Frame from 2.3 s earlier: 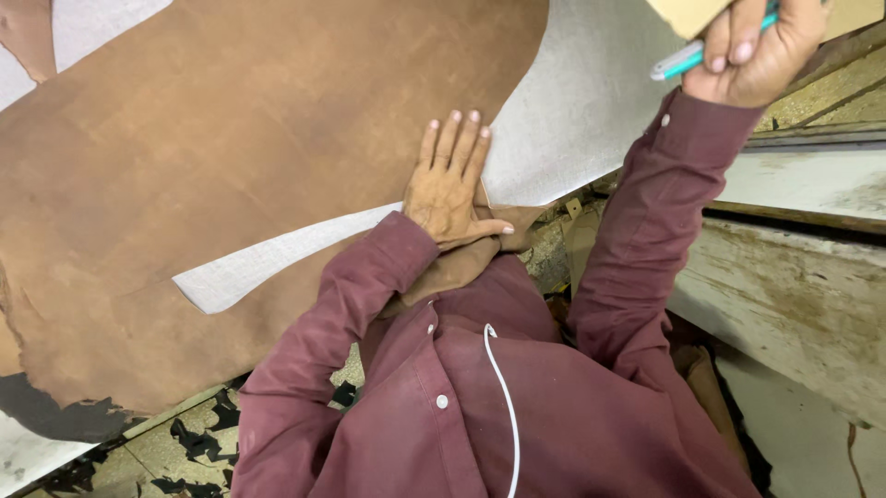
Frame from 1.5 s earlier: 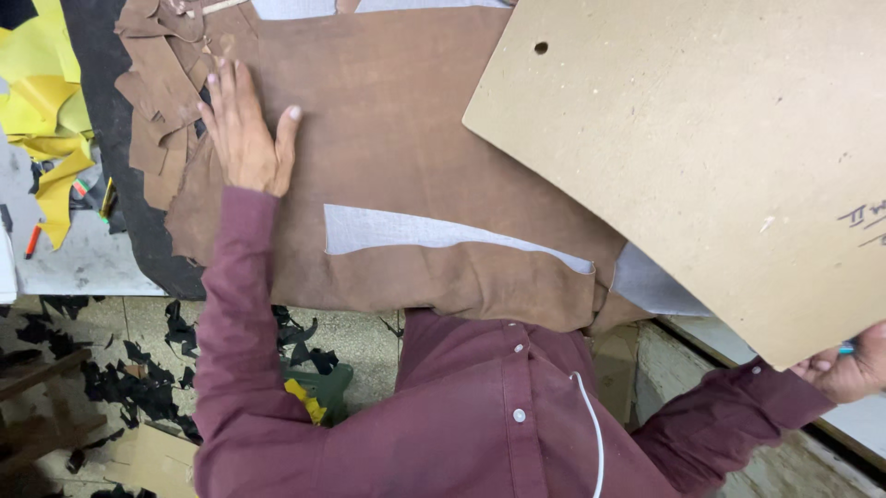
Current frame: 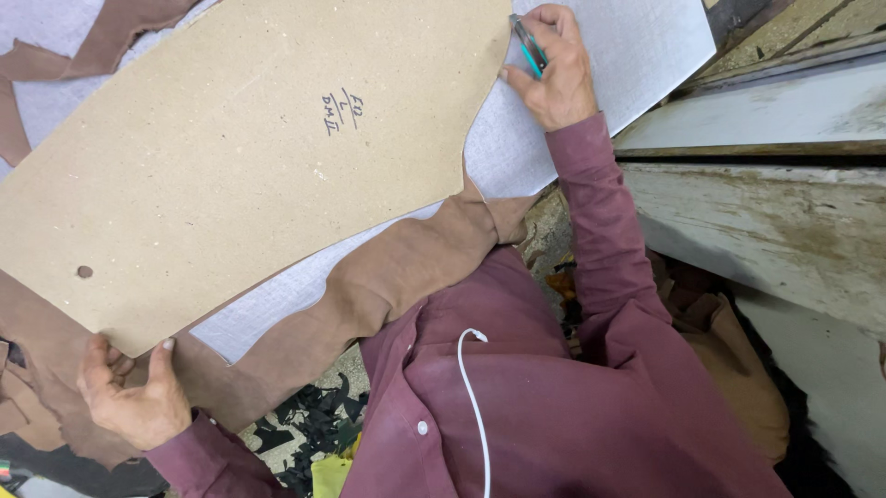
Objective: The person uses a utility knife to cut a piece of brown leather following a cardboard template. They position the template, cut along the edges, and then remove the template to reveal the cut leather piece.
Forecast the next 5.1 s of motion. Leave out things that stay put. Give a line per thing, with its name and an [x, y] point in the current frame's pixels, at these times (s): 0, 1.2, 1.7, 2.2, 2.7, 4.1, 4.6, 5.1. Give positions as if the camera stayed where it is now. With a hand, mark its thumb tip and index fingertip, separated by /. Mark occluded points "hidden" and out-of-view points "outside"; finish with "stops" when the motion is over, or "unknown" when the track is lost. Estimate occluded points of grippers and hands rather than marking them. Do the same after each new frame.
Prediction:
teal utility knife: [529, 46] hidden [532, 19] [533, 33] [528, 38] [459, 194] [449, 196] [527, 177]
left hand: [170, 349]/[106, 342] [177, 353]/[118, 348] [177, 354]/[127, 350] [171, 354]/[135, 350] [163, 361]/[142, 356] [195, 338]/[169, 339] [404, 200]/[412, 161] [428, 213]/[422, 177]

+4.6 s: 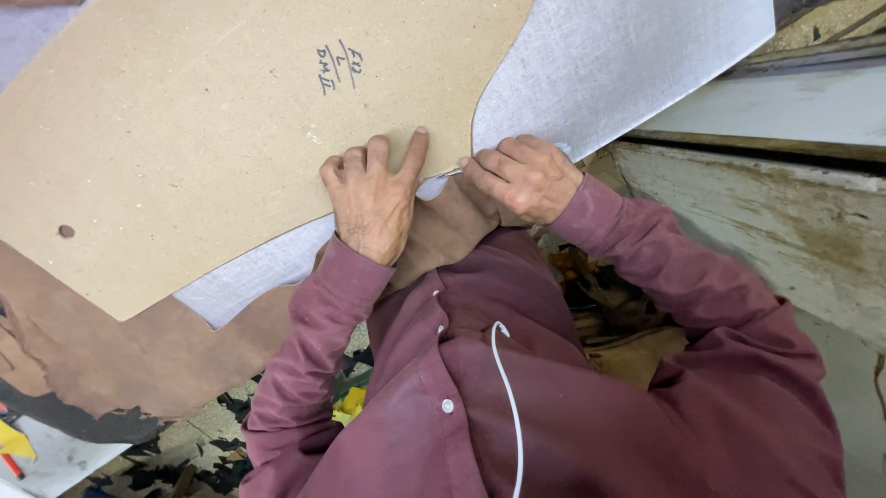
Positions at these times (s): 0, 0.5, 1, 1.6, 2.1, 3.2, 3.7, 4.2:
teal utility knife: [454, 172] [541, 158] [487, 156] [481, 154] [516, 154] [486, 125] [502, 133] [492, 170]
large cardboard sleeve template: [249, 118] [249, 118] [249, 118] [249, 118] [249, 118] [269, 99] outside outside
left hand: [405, 172]/[417, 129] [431, 187]/[426, 148] [431, 186]/[461, 148] [437, 186]/[460, 149] [345, 203]/[292, 161] [189, 106]/[115, 24] unknown
right hand: [488, 177]/[468, 161] [545, 164]/[548, 146] [486, 178]/[492, 152] [482, 183]/[489, 153] [486, 154]/[514, 111] [452, 134]/[462, 76] [476, 129]/[494, 85] [458, 176]/[465, 131]

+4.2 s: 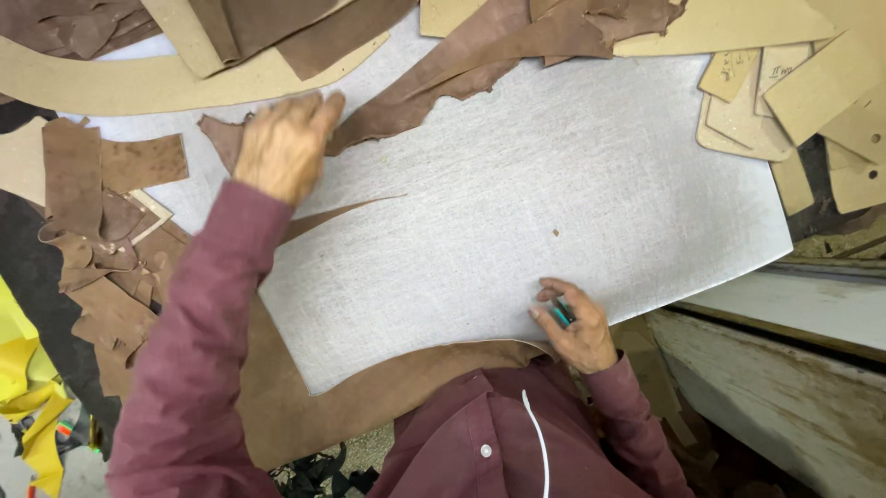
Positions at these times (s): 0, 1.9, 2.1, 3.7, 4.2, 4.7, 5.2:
teal utility knife: [561, 313] [771, 128] [634, 202] [832, 239] [659, 290] [676, 284] [711, 197]
large brown leather hide: [318, 415] [389, 279] [395, 251] [385, 210] [406, 242] [399, 249] [395, 247]
left hand: [301, 125]/[327, 92] [316, 365]/[312, 380] [272, 386]/[267, 408] unknown
right hand: [532, 312]/[542, 279] [707, 139]/[729, 105] [609, 198]/[638, 172] [832, 187]/[844, 195] [637, 286]/[656, 285] [650, 270]/[672, 265] [684, 182]/[696, 178]

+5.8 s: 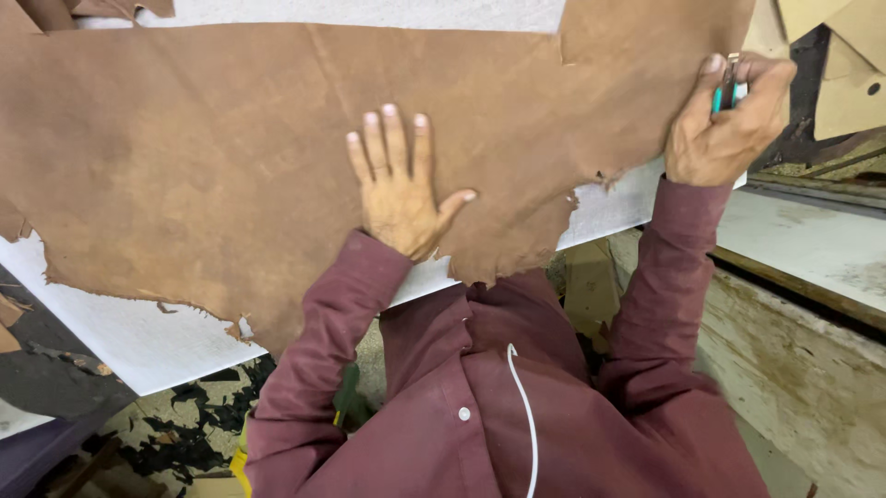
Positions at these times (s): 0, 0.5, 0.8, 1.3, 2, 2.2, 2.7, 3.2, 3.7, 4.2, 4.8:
teal utility knife: [725, 89] [702, 130] [560, 173] [584, 204] [585, 201] [585, 200] [573, 203] [554, 212] [635, 159] [602, 212] [574, 228]
large brown leather hide: [332, 152] [324, 173] [298, 192] [298, 192] [298, 192] [298, 192] [298, 192] [298, 192] [331, 176] [312, 179] [312, 179]
left hand: [476, 195]/[420, 117] [564, 240]/[559, 148] [232, 183]/[130, 140] [278, 281]/[168, 231] [323, 287]/[246, 234] [309, 268]/[221, 216] [488, 409]/[486, 379] [550, 402]/[530, 364] [603, 400]/[584, 365] [564, 394]/[541, 356] [344, 302]/[312, 267]
right hand: [720, 49]/[729, 63] [689, 90]/[730, 82] [540, 160]/[577, 121] [549, 208]/[600, 162] [554, 204]/[602, 162] [553, 204]/[601, 162] [543, 207]/[598, 162] [534, 212]/[575, 168] [607, 163]/[682, 107] [581, 202]/[615, 168] [550, 220]/[576, 215]

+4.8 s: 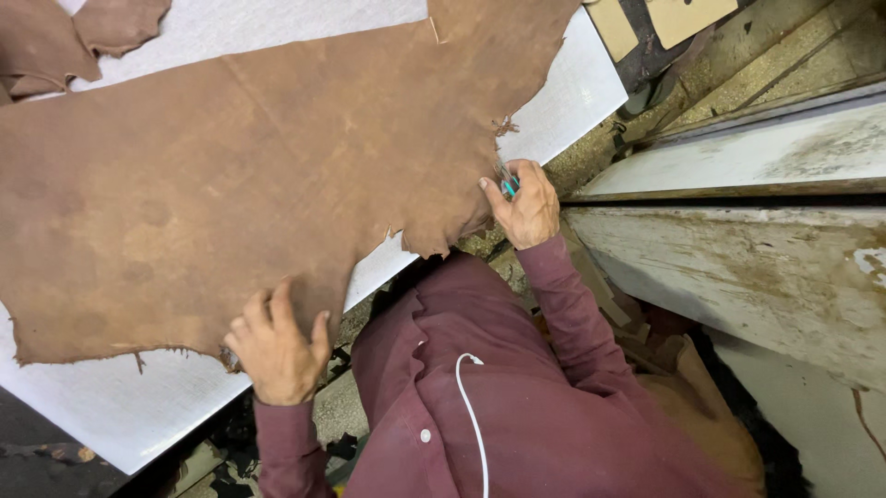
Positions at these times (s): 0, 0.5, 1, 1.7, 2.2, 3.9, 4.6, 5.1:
teal utility knife: [508, 183] [480, 204] [431, 239] [504, 191] [507, 208] [512, 209] [630, 55] outside
large brown leather hide: [270, 187] [251, 190] [165, 244] [172, 243] stops
left hand: [322, 310]/[282, 281] [298, 307]/[289, 306] [28, 388]/outside [375, 249]/[323, 197] [472, 267]/[441, 189] [364, 215]/[286, 178] [402, 277]/[319, 267] [397, 295]/[339, 274]
right hand: [486, 182]/[506, 172] [467, 170]/[474, 177] [406, 235]/[407, 215] [468, 204]/[482, 186] [471, 201]/[475, 207] [506, 208]/[512, 171] unknown

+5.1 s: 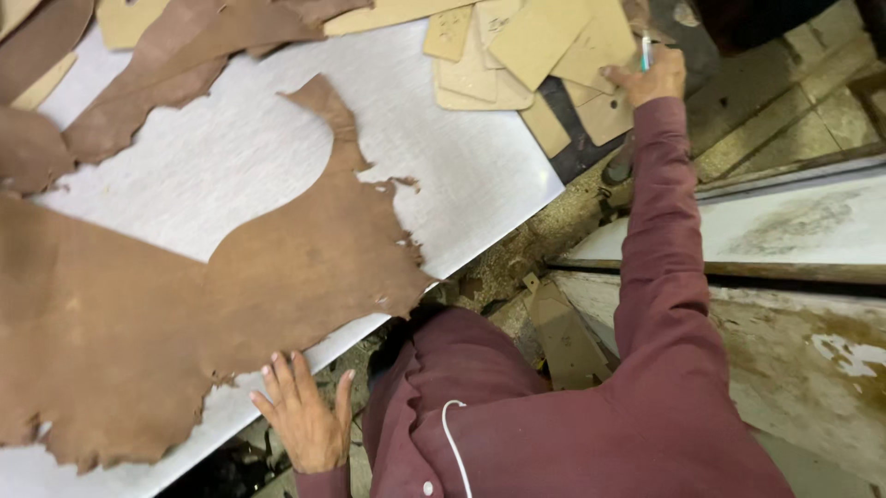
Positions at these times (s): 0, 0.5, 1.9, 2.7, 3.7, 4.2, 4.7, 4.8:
teal utility knife: [645, 54] [635, 58] hidden [627, 72] hidden hidden [392, 402] [402, 296]
left hand: [350, 372]/[293, 351] [333, 300]/[265, 277] [398, 323]/[325, 297] [391, 327]/[324, 299] [397, 403]/[397, 380] [353, 432]/[349, 410] [211, 430]/[172, 407] [212, 426]/[178, 403]
right hand: [597, 60]/[645, 45] [590, 77]/[633, 62] [580, 82]/[618, 44] [595, 67]/[628, 46] unknown

